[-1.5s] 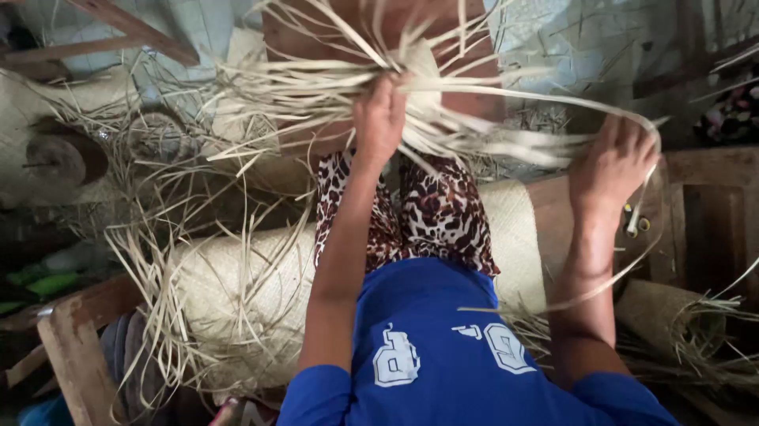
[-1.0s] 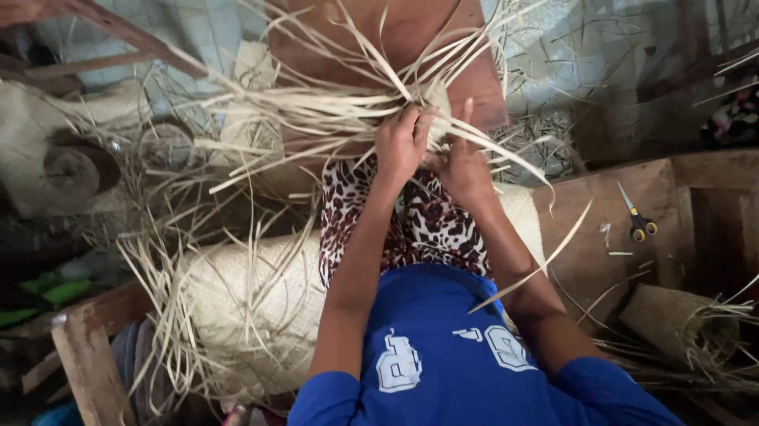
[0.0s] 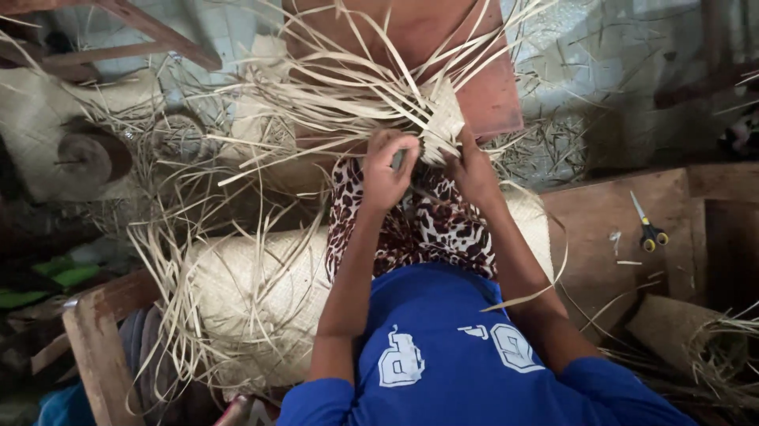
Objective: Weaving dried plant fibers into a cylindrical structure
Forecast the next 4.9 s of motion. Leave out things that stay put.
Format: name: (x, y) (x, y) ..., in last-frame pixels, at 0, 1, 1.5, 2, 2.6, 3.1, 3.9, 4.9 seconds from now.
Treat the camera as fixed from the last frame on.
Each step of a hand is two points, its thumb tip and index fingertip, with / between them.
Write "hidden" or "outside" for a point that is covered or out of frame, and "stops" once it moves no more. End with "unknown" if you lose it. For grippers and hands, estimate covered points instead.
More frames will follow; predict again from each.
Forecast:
partly woven straw cylinder with loose strands: (439, 118) (421, 105) (428, 98) (435, 105) (436, 114) (439, 108) (423, 110) (429, 122)
left hand: (415, 142)/(418, 141) (412, 107)/(415, 127) (430, 103)/(416, 107) (431, 110)/(423, 101) (439, 117)/(432, 105) (434, 120)/(429, 108) (416, 142)/(412, 134) (433, 142)/(430, 134)
right hand: (438, 159)/(448, 132) (535, 168)/(545, 162) (492, 91)/(485, 73) (432, 91)/(421, 89) (436, 105)/(429, 96) (461, 92)/(445, 80) (433, 128)/(421, 117) (444, 131)/(443, 126)

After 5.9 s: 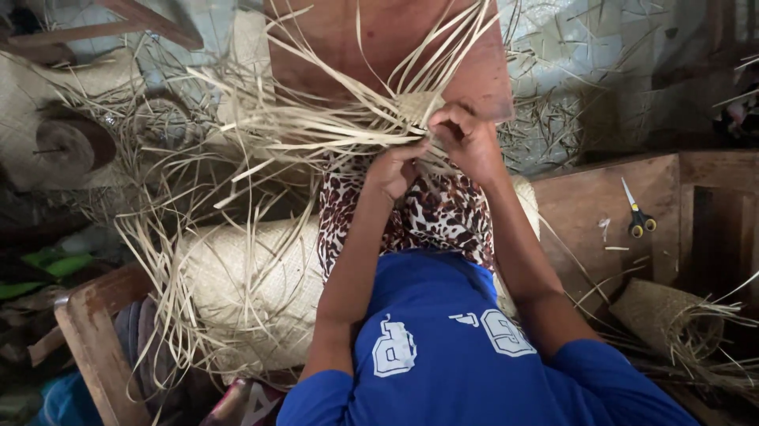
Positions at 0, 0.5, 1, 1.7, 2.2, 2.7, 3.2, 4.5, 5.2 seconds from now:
partly woven straw cylinder with loose strands: (415, 116) (426, 105) (417, 116) (421, 123) (424, 118) (409, 105) (411, 110) (426, 125) (435, 127)
left hand: (428, 143)/(432, 140) (418, 127)/(408, 114) (422, 129)/(420, 122) (419, 128)/(406, 114) (417, 116)/(410, 92) (426, 107)/(421, 86) (414, 108)/(409, 94) (415, 148)/(416, 145) (425, 147)/(427, 138)
right hand: (430, 126)/(429, 120) (438, 118)/(440, 114) (418, 117)/(413, 110) (421, 114)/(400, 111) (412, 115)/(411, 117) (401, 134)/(402, 127) (402, 143)/(392, 113) (429, 146)/(427, 126) (432, 135)/(426, 132)

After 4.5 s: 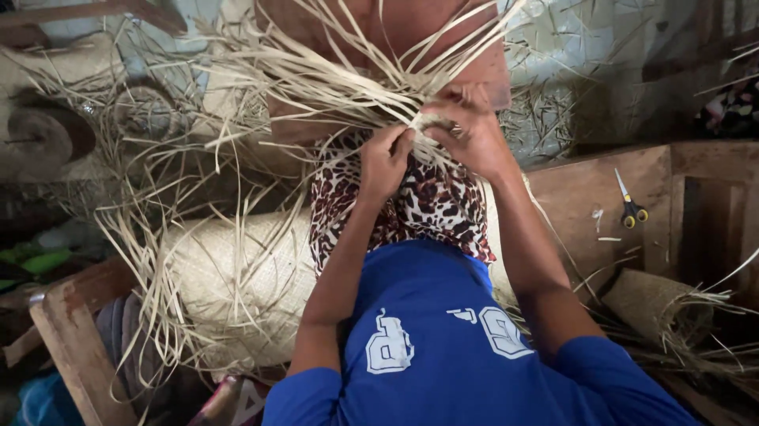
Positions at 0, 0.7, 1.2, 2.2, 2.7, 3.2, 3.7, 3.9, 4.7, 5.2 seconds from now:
partly woven straw cylinder with loose strands: (425, 109) (434, 110) (442, 99) (443, 103) (435, 103) (423, 98) (417, 105) (420, 103) (433, 107) (426, 112)
left hand: (413, 133)/(414, 130) (424, 132)/(426, 123) (426, 134)/(430, 132) (416, 119)/(423, 115) (422, 131)/(425, 124) (415, 129)/(422, 119) (413, 130)/(422, 122) (419, 131)/(425, 131) (423, 132)/(421, 142) (425, 144)/(428, 144)
right hand: (428, 132)/(426, 110) (432, 118)/(426, 114) (437, 141)/(434, 136) (450, 143)/(450, 128) (442, 157)/(458, 154) (393, 134)/(398, 145) (421, 136)/(421, 120) (404, 125)/(409, 111) (447, 154)/(456, 148) (424, 130)/(418, 123)

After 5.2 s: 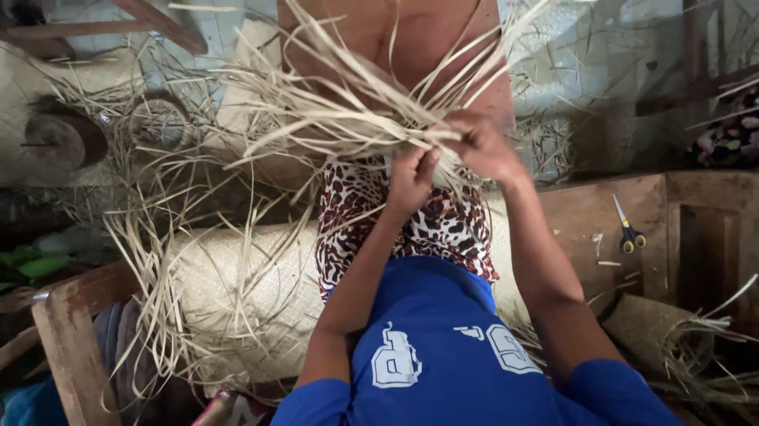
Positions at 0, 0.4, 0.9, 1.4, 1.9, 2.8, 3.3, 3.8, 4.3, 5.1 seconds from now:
partly woven straw cylinder with loose strands: (439, 125) (435, 127) (431, 129) (437, 123) (443, 127) (452, 128) (455, 129) (452, 129) (455, 126) (468, 127)
left hand: (436, 156)/(439, 156) (428, 150)/(439, 144) (435, 151)/(436, 150) (438, 147)/(438, 160) (439, 144)/(442, 154) (446, 144)/(442, 162) (441, 136)/(428, 157) (406, 167)/(406, 174) (442, 151)/(439, 163) (457, 151)/(456, 165)
right hand: (437, 142)/(432, 135) (433, 142)/(428, 129) (437, 144)/(432, 134) (445, 159)/(443, 148) (486, 155)/(502, 146) (468, 140)/(464, 131) (452, 163)/(461, 158) (453, 158)/(458, 154) (452, 163)/(454, 159) (447, 167)/(444, 169)

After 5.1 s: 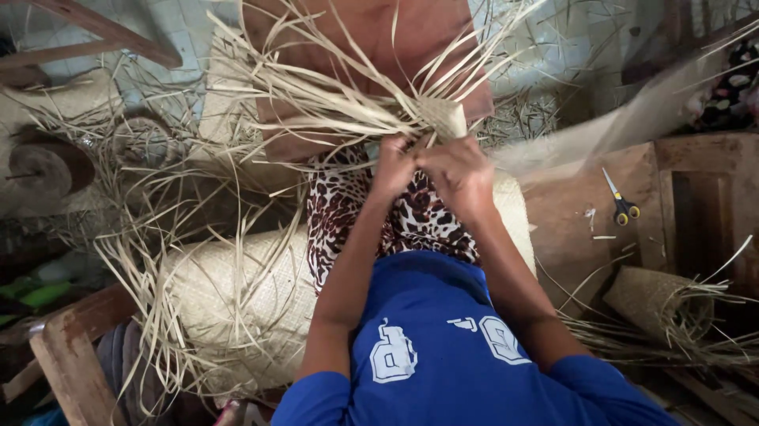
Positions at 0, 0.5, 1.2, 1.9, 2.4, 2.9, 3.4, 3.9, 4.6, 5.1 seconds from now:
partly woven straw cylinder with loose strands: (439, 118) (437, 117) (444, 117) (405, 109) (411, 110) (414, 116) (419, 116) (422, 117) (408, 117) (412, 121)
left hand: (430, 144)/(431, 158) (417, 154)/(417, 146) (424, 143)/(426, 145) (382, 130)/(387, 122) (405, 143)/(407, 132) (404, 140)/(409, 137) (407, 137)/(410, 128) (410, 141)/(412, 133) (408, 145)/(409, 138) (416, 143)/(416, 137)
right hand: (422, 162)/(419, 164) (452, 148)/(454, 144) (433, 158)/(440, 160) (424, 143)/(432, 150) (428, 119)/(423, 143) (416, 154)/(416, 144) (426, 153)/(439, 144) (428, 152)/(435, 147) (413, 130)/(416, 128) (415, 157)/(425, 152)

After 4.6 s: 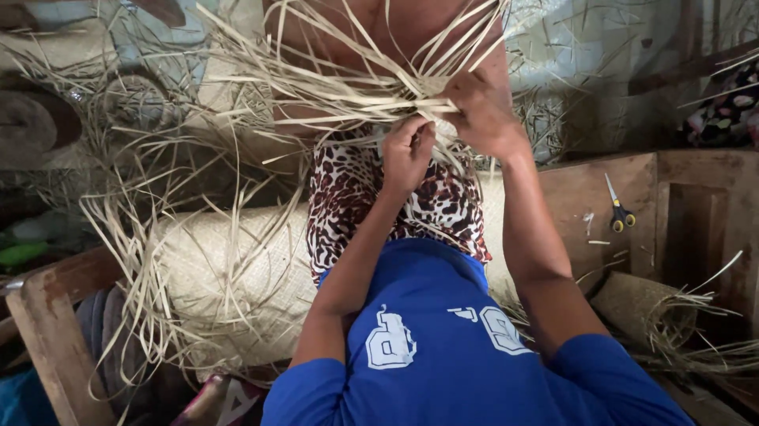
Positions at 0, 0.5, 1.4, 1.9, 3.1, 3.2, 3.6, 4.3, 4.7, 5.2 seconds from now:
partly woven straw cylinder with loose strands: (434, 99) (440, 103) (435, 105) (436, 109) (419, 106) (417, 106) (423, 107) (443, 105) stops
left hand: (431, 128)/(431, 122) (439, 127)/(439, 121) (432, 126)/(431, 122) (428, 129)/(433, 126) (432, 131)/(420, 122) (425, 133)/(412, 118) (429, 127)/(420, 116) (430, 116)/(403, 108) (430, 116)/(426, 122) (423, 121)/(423, 121)
right hand: (439, 113)/(440, 111) (441, 140)/(452, 135) (434, 116)/(433, 107) (574, 124)/(573, 106) (422, 105)/(420, 121) (422, 108)/(414, 117) (425, 114)/(422, 113) (378, 249)/(384, 252) (449, 121)/(442, 107) (447, 123)/(447, 109)

